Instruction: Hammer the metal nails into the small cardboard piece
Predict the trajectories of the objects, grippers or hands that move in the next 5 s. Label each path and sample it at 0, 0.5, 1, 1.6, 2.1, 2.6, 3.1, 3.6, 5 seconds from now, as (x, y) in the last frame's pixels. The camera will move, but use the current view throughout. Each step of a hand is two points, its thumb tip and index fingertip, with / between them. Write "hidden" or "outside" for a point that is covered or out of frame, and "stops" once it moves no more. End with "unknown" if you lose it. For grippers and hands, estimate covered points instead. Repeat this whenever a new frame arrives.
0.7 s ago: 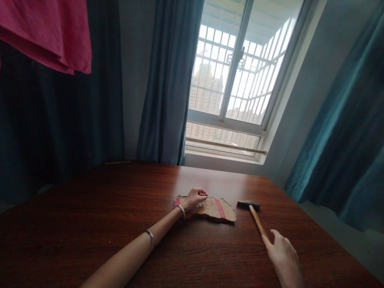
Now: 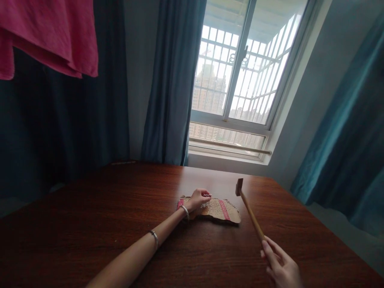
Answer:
wooden-handled hammer: (252, 216) (229, 213) (229, 212) (228, 212) (242, 207) (251, 211) (249, 214) (250, 222) (260, 227)
left hand: (211, 198)/(211, 197) (211, 199)/(212, 199) (211, 199)/(212, 198) (211, 199)/(212, 198) (211, 192)/(211, 192) (193, 194)/(196, 191) (195, 204)/(197, 193) (198, 208)/(199, 195) (198, 214)/(201, 200)
right hand: (263, 244)/(262, 239) (246, 237)/(240, 229) (246, 239)/(240, 228) (246, 238)/(241, 229) (251, 226)/(252, 222) (261, 227)/(261, 222) (260, 228)/(262, 221) (256, 236)/(256, 231) (213, 201)/(211, 201)

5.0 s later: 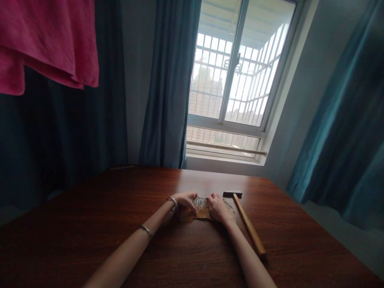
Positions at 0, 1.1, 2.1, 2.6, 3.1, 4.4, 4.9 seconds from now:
wooden-handled hammer: (245, 219) (245, 219) (245, 219) (245, 219) (245, 219) (232, 209) (205, 196)
small printed cardboard piece: (206, 210) (204, 210) (209, 205) (268, 215) (271, 218) (278, 224) (278, 224)
bunch of metal nails: (205, 202) (205, 202) (212, 196) (271, 206) (271, 205) (276, 211) (276, 211)
bunch of metal nails: (199, 202) (199, 202) (206, 194) (267, 201) (268, 202) (272, 206) (272, 206)
left hand: (196, 214)/(199, 201) (194, 207)/(199, 201) (190, 186)/(193, 184) (184, 179)/(184, 184) (193, 183)/(193, 191) (241, 225)/(236, 220) (203, 209)/(202, 204)
right hand: (210, 201)/(208, 201) (208, 199)/(206, 202) (216, 197)/(213, 200) (278, 210)/(273, 212) (276, 209)/(275, 207) (232, 202)/(232, 205) (254, 197)/(255, 195)

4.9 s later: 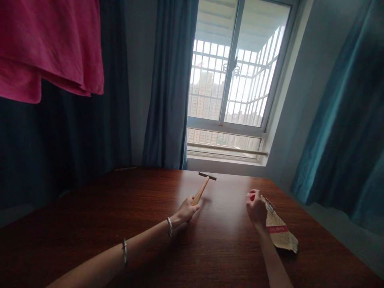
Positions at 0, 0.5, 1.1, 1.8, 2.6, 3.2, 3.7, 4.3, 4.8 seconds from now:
wooden-handled hammer: (200, 194) (148, 186) (141, 189) (140, 189) (135, 189) (134, 182) stops
small printed cardboard piece: (274, 222) (268, 218) (267, 219) (200, 203) (163, 209) (163, 208) (165, 209) (165, 209) (168, 210)
bunch of metal nails: (271, 209) (270, 208) (270, 208) (200, 195) (163, 200) (164, 199) stops
bunch of metal nails: (268, 204) (266, 204) (266, 203) (195, 193) (157, 200) (158, 199) (161, 199) (160, 200) (158, 197)
left hand: (199, 206)/(198, 201) (150, 192)/(149, 190) (140, 197)/(140, 194) (139, 198)/(138, 197) (137, 201)/(138, 197) (151, 198)/(155, 195) (158, 201)/(160, 202) (158, 200)/(159, 202) (157, 197)/(158, 200)
right hand: (249, 195)/(250, 193) (281, 212)/(281, 210) (275, 214)/(274, 214) (206, 197)/(205, 198) (169, 200)/(168, 201) (170, 199)/(168, 199) (171, 202)/(170, 199) (172, 199)/(172, 200) (178, 188)/(177, 189)

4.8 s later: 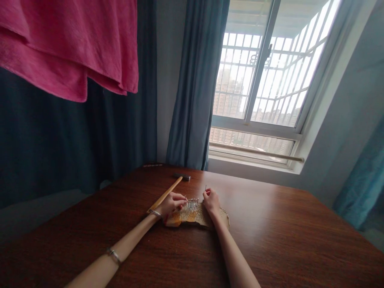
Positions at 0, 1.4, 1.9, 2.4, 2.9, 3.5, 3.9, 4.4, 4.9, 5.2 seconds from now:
bunch of metal nails: (195, 204) (196, 197) stops
bunch of metal nails: (187, 202) (189, 201) (190, 202) (181, 191) (181, 194) (190, 203) (190, 202) (186, 193) (180, 195) (191, 201)
left hand: (187, 201)/(187, 203) (188, 199)/(189, 200) (188, 205)/(189, 206) (182, 191)/(184, 192) (179, 194)/(181, 196) (191, 205)/(191, 207) (190, 204)/(189, 208) (187, 194)/(187, 195) (181, 195)/(181, 197) (192, 201)/(193, 202)
right hand: (205, 192)/(204, 193) (200, 201)/(197, 203) (199, 201)/(198, 202) (201, 198)/(199, 198) (203, 199)/(199, 196) (197, 207)/(196, 205) (198, 205)/(198, 206) (201, 195)/(200, 195) (200, 199)/(198, 199) (198, 200)/(196, 201)

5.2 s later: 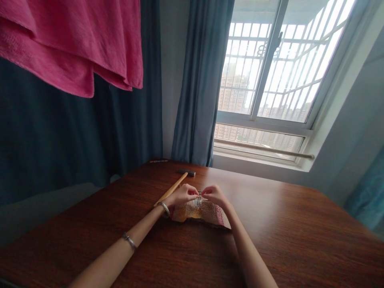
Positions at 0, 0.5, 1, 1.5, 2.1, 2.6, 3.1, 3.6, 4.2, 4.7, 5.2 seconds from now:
bunch of metal nails: (197, 196) (197, 199) (188, 188) (186, 190) (184, 188) (182, 186) (182, 186) (182, 186) (185, 184) stops
left hand: (197, 196)/(198, 197) (197, 201)/(197, 204) (187, 188)/(186, 190) (185, 189)/(184, 189) (189, 191)/(193, 190) (177, 184)/(182, 183) (175, 184)/(180, 183) (176, 185)/(181, 186) (177, 185)/(182, 187) (186, 198)/(190, 198) (195, 211)/(195, 206)
right hand: (204, 196)/(201, 196) (202, 202)/(200, 201) (202, 201)/(201, 201) (207, 193)/(206, 193) (198, 196)/(192, 188) (210, 197)/(209, 195) (207, 180)/(209, 174) (200, 184)/(200, 181) (199, 186)/(196, 184) (210, 228)/(207, 207) (212, 232)/(208, 215)

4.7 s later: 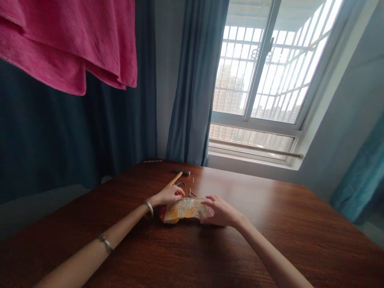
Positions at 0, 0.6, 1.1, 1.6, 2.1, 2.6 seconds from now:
small printed cardboard piece: (191, 210) (191, 215) (194, 214) (195, 213) (215, 215) (229, 213)
left hand: (180, 196)/(185, 197) (189, 209)/(189, 204) (196, 205)/(187, 206) (191, 220)/(193, 207) (215, 223)/(219, 203) (226, 201)/(225, 202)
right hand: (204, 224)/(200, 204) (205, 228)/(201, 212) (204, 228)/(202, 213) (203, 229)/(202, 214) (221, 202)/(218, 198) (236, 204)/(234, 202)

